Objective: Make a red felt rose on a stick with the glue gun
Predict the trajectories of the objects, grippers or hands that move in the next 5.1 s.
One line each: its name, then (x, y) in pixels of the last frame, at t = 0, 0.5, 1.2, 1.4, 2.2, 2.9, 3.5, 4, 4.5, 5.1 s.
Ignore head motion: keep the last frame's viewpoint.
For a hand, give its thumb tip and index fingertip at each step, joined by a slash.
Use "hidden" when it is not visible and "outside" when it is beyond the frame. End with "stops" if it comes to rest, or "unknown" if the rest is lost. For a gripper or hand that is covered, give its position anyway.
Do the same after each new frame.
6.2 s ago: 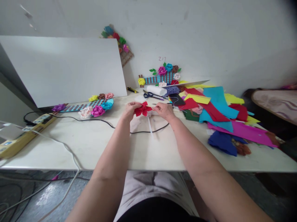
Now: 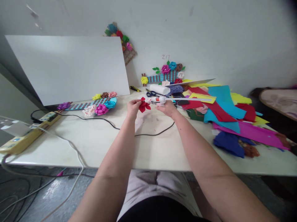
red felt rose: (144, 105) (145, 105) (143, 104) (146, 103) (152, 108) (152, 110) (152, 112) (153, 112) (153, 113) (152, 108)
white hot glue gun: (158, 99) (159, 96) (161, 105) (157, 108) (159, 113) stops
left hand: (143, 100)/(142, 101) (142, 101)/(142, 101) (141, 99)/(140, 99) (144, 100)/(142, 99) (152, 104)/(150, 102) (150, 107)/(152, 103) (148, 108)/(153, 105) (149, 109)/(154, 106) (150, 110)/(154, 107) (147, 104)/(148, 98)

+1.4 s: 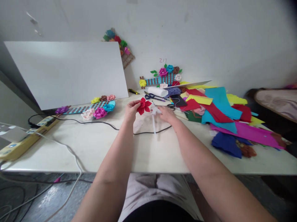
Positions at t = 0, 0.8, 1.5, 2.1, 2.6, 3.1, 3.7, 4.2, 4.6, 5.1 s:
red felt rose: (144, 106) (150, 111) (150, 113) (151, 114) (151, 114) (152, 116) (151, 111) (151, 111) (151, 112) (151, 113)
left hand: (142, 103)/(140, 102) (150, 107)/(148, 105) (148, 109)/(150, 106) (146, 110)/(151, 108) (147, 111)/(152, 109) (148, 112)/(152, 110) (145, 107)/(146, 101) (149, 108)/(147, 103) (150, 108)/(149, 104) (149, 111)/(150, 108)
right hand: (159, 114)/(157, 108) (156, 106)/(154, 103) (154, 110)/(151, 108) (154, 110)/(150, 110) (154, 110)/(150, 111) (156, 108)/(153, 108) stops

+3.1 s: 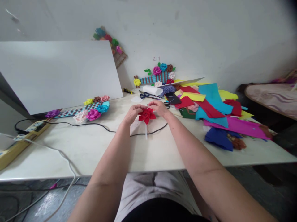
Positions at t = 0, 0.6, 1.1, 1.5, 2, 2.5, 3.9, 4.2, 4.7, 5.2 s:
red felt rose: (147, 115) (145, 110) (146, 110) (146, 111) (146, 113) (146, 114) (144, 110) (144, 110) stops
left hand: (142, 112)/(147, 109) (140, 106)/(140, 100) (143, 107)/(142, 103) (145, 108)/(144, 103) (143, 110)/(144, 107) (142, 108)/(144, 110) (141, 105)/(140, 107) (140, 105)/(139, 107) stops
right hand: (150, 107)/(148, 107) (150, 106)/(151, 107) (149, 106)/(150, 107) (149, 105)/(149, 105) (149, 106)/(149, 106) (148, 108)/(149, 108) (165, 113)/(166, 110) (164, 113)/(166, 110) (164, 113)/(166, 111) (168, 111)/(166, 109)

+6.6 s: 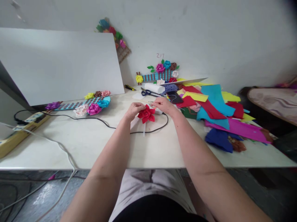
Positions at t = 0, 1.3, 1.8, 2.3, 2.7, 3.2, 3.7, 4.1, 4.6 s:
red felt rose: (147, 114) (148, 113) (147, 110) (148, 108) (147, 109) (145, 111) stops
thin wooden stick: (155, 103) (150, 104) (151, 103) (151, 104) (151, 104) (151, 105) (149, 103) stops
left hand: (146, 108)/(146, 110) (146, 107)/(146, 109) (143, 105)/(144, 104) (141, 106)/(143, 104) (144, 103)/(143, 105) (146, 105)/(144, 106) stops
right hand: (151, 104)/(154, 109) (148, 106)/(145, 106) (146, 102)/(143, 102) (146, 100)/(145, 101) (146, 101)/(144, 101) (146, 102)/(143, 102) (148, 103)/(144, 103) stops

